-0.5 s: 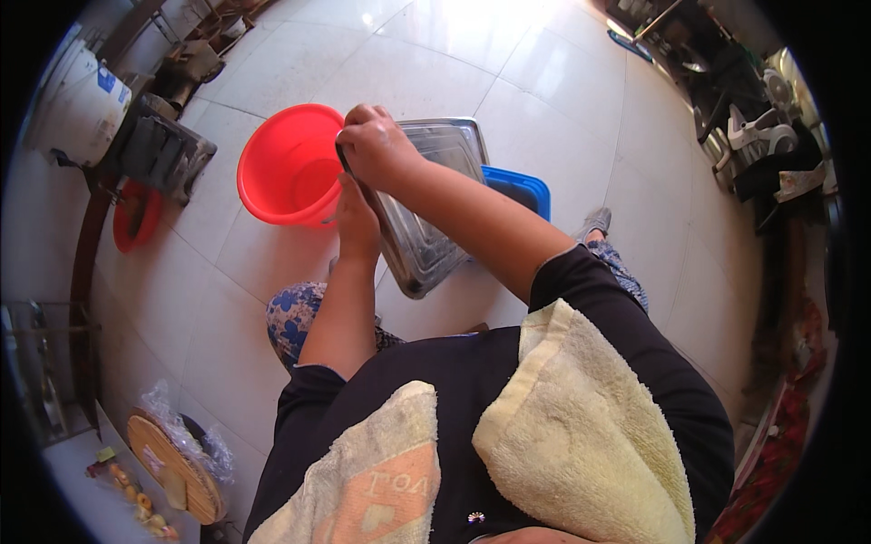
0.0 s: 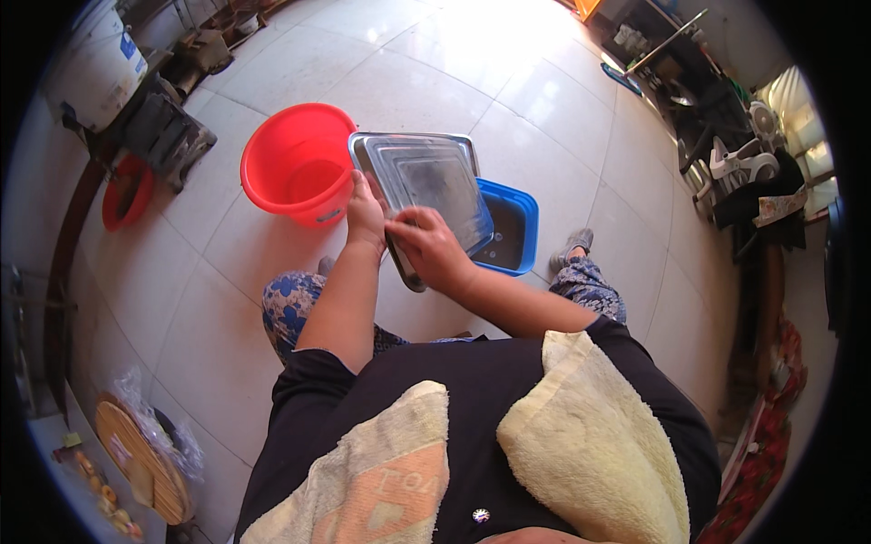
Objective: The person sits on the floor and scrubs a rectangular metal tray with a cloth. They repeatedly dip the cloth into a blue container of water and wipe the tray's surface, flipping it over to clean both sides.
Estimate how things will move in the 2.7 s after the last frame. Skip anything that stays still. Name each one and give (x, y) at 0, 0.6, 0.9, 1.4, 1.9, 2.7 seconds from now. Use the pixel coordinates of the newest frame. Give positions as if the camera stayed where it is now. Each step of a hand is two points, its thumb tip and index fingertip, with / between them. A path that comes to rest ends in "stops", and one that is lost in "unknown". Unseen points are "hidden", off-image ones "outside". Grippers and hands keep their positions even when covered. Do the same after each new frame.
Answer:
rectangular metal tray: (426, 197) (397, 221) (400, 219) (410, 202) (415, 200) (422, 232)
small scrubbing cloth: hidden hidden (459, 176) hidden hidden (397, 199)
left hand: (349, 174)/(375, 171) (331, 200)/(339, 212) (325, 202)/(335, 214) (332, 195)/(343, 196) (333, 189)/(354, 188) (334, 215)/(351, 220)
right hand: (402, 240)/(389, 226) (413, 158)/(412, 150) (457, 172)/(459, 166) (463, 254)/(474, 236) (413, 274)/(400, 245) (361, 229)/(366, 193)

